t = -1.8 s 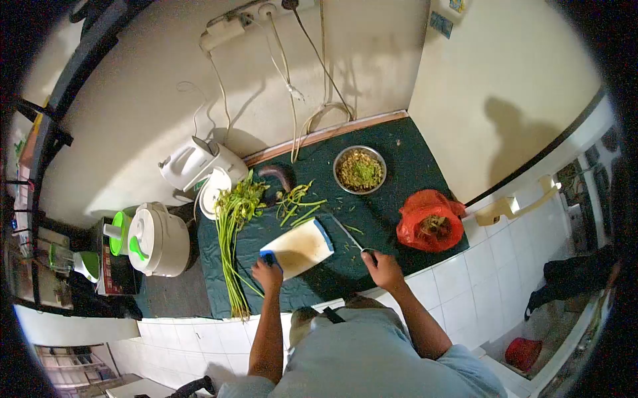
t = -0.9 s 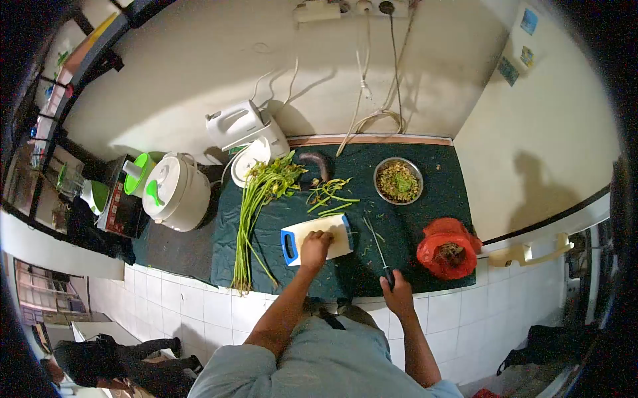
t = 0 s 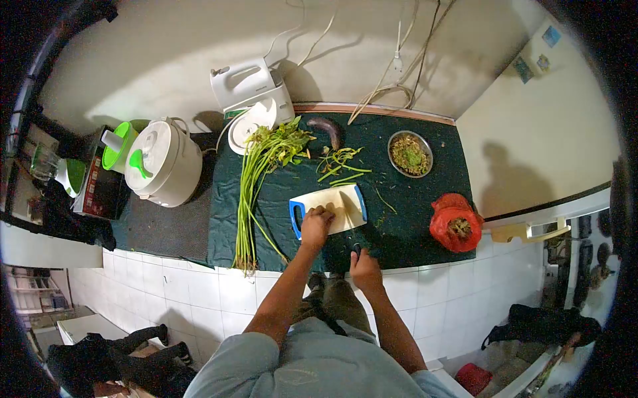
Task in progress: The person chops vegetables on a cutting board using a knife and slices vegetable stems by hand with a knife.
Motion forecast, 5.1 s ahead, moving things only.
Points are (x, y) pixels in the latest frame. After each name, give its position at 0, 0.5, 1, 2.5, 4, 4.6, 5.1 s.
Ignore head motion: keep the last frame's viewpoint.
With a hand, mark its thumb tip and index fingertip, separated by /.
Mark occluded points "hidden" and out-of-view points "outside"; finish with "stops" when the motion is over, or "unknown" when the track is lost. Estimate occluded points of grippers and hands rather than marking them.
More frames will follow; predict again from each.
kitchen knife with dark handle: (350, 225) (345, 216) (340, 217) (335, 210) (334, 215) stops
left hand: (331, 220)/(332, 215) (324, 225)/(332, 218) (323, 222)/(324, 218) (318, 224)/(320, 221) (315, 228)/(317, 223) (313, 230)/(315, 227) (314, 229)/(312, 227)
right hand: (353, 253)/(363, 251) (348, 242)/(355, 246) (344, 245)/(351, 248) (338, 232)/(347, 237) (336, 243)/(346, 239) (337, 235)/(345, 238) (328, 243)/(339, 248)

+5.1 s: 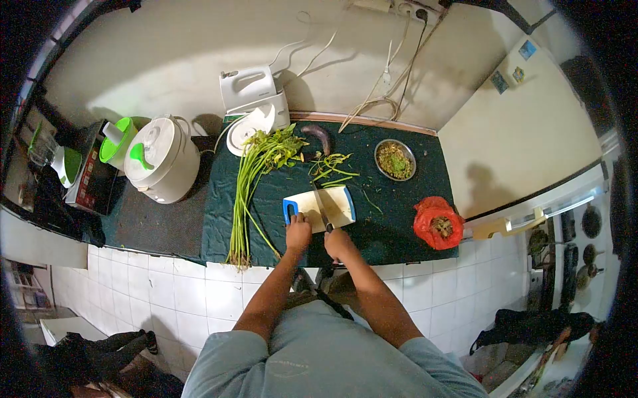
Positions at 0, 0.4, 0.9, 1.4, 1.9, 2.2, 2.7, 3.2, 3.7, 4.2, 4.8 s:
kitchen knife with dark handle: (322, 209) (320, 208) (318, 213) (316, 213) (314, 206) (312, 216) (309, 209) (331, 209) (335, 211) (321, 213) (333, 233)
thin green stem: (372, 202) (372, 202) (372, 202) (372, 202) (372, 202) (372, 202) (372, 202) (372, 202) (378, 204) (367, 191) (299, 204)
left hand: (307, 225)/(305, 223) (308, 233)/(307, 229) (300, 234)/(304, 228) (302, 236)/(309, 224) (302, 242)/(310, 226) (299, 248)/(308, 225) (297, 249)/(307, 229) (314, 230)/(311, 230) (376, 203)/(379, 200) (363, 193)/(361, 188) (299, 205)/(298, 202)
right hand: (321, 237)/(330, 242) (322, 234)/(329, 239) (321, 242)/(329, 244) (322, 237)/(330, 237) (319, 232)/(326, 236) (317, 239)/(324, 241) (315, 235)/(322, 238) (337, 232)/(346, 231) (344, 246)/(352, 235) (340, 247)/(346, 245) (341, 249)/(349, 248)

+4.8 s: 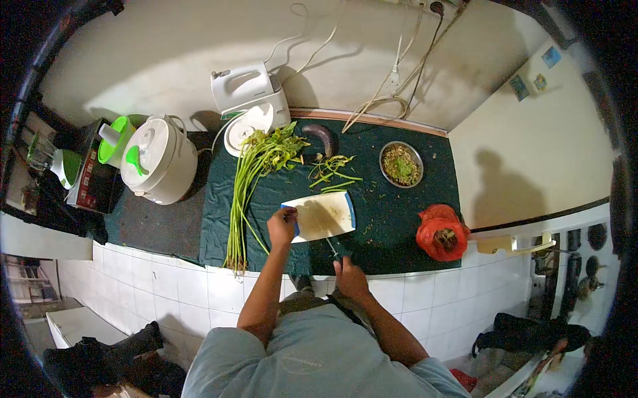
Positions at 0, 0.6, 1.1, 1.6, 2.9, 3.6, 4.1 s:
kitchen knife with dark handle: (330, 245) (330, 227) (325, 221) (324, 223) (321, 224) stops
thin green stem: (295, 214) (312, 222) (314, 226) (313, 225) (308, 229) (309, 234) (308, 235)
left hand: (296, 215)/(295, 212) (312, 226)/(312, 222) (309, 235)/(313, 230) (303, 233)/(312, 228) (301, 235)/(303, 229) (301, 241)/(304, 237) (296, 243)/(302, 238)
right hand: (338, 263)/(346, 261) (332, 257)/(342, 256) (327, 249)/(335, 251) (325, 253)/(333, 256) (324, 250)/(332, 253) (322, 252)/(331, 254) (320, 247)/(329, 247)

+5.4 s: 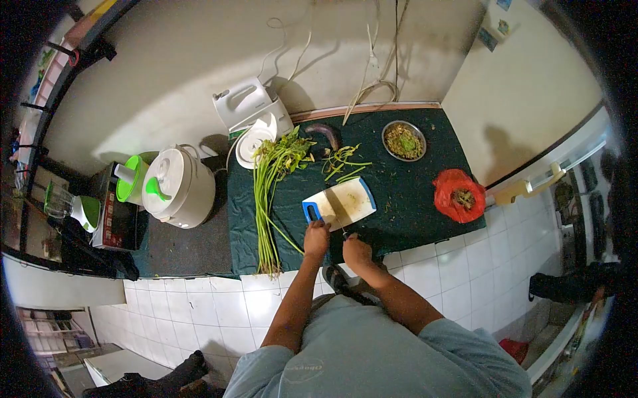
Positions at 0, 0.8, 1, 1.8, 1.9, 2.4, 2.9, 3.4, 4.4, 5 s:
kitchen knife with dark handle: (336, 216) (335, 216) (330, 208) (327, 208) (330, 216) (338, 213) (334, 208) (331, 213) (329, 214) (357, 210)
left hand: (326, 230)/(329, 226) (325, 229)/(323, 226) (324, 228)/(320, 222) (325, 227)/(321, 222) (325, 228)/(320, 223) (329, 224)/(325, 218) (329, 221)/(324, 216) (327, 222)/(323, 219) (326, 237)/(327, 222) (349, 213)/(361, 197)
right hand: (346, 242)/(353, 242) (344, 241)/(352, 241) (344, 232)/(347, 231) (341, 234)/(343, 234) (345, 243)/(349, 243) (351, 239)/(357, 238) (343, 233)/(350, 229) (343, 238)/(347, 237) (346, 235)/(351, 232) (374, 226)/(383, 221)

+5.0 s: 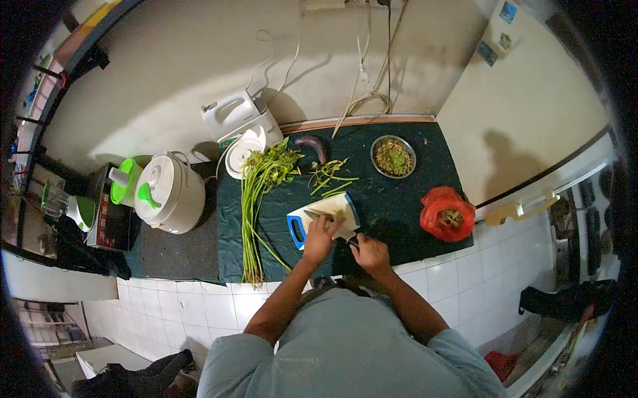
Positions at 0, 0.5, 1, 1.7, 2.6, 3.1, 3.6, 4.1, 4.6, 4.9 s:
kitchen knife with dark handle: (338, 229) (367, 236) (372, 235) (349, 170) (359, 142) (369, 128) (375, 125) (367, 134) (362, 137) (361, 139)
thick green stem piece: hidden hidden (318, 175) (336, 184) (346, 165) (354, 155) (357, 154) (359, 161) (356, 169) (362, 177)
left hand: (329, 232)/(341, 217) (328, 200)/(330, 193) (319, 187)/(320, 180) (333, 185)/(324, 172) (343, 169)/(335, 154) (354, 161)/(344, 143) (361, 162)/(341, 134) (366, 166)/(348, 141) (354, 167)/(341, 143) (359, 173)/(344, 149)
right hand: (354, 246)/(363, 241) (388, 256)/(395, 247) (392, 256)/(398, 250) (383, 215)/(367, 199) (381, 203)/(362, 186) (398, 197)/(376, 172) (399, 201)/(381, 174) (389, 208)/(381, 179) (388, 212)/(377, 180) (384, 218)/(377, 183)

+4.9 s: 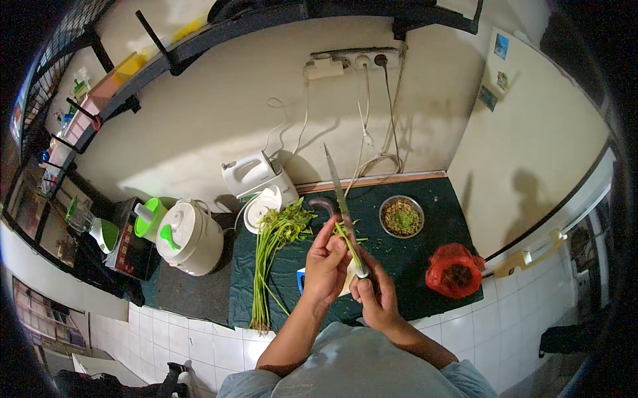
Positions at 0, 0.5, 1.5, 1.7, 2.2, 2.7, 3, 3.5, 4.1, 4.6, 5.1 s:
kitchen knife with dark handle: (344, 211) (344, 208) (341, 205) (371, 209) (371, 251) (351, 243) (333, 239) (337, 212) (335, 238) (307, 266) (311, 264)
thick green stem piece: (348, 244) (352, 252) (355, 246) (347, 239) (334, 245) (324, 260) (318, 255) (322, 257) (310, 256) (320, 251) (316, 250)
left hand: (343, 241)/(334, 218) (339, 240)/(339, 222) (351, 255)/(349, 238) (345, 253)/(346, 242) (335, 254)/(334, 252) (329, 267)/(324, 263) (326, 262)/(321, 261) (317, 260)/(316, 251) (323, 272)/(324, 271) (322, 270)/(319, 263) (320, 276)/(319, 264)
right hand: (360, 283)/(360, 251) (362, 278)/(358, 248) (361, 259)/(365, 235) (377, 246)/(378, 230) (380, 265)/(377, 270) (369, 270)/(365, 282) (356, 279)/(345, 271) (344, 260)/(348, 239) (347, 262)/(343, 250) (342, 295)/(339, 269) (344, 293)/(342, 270)

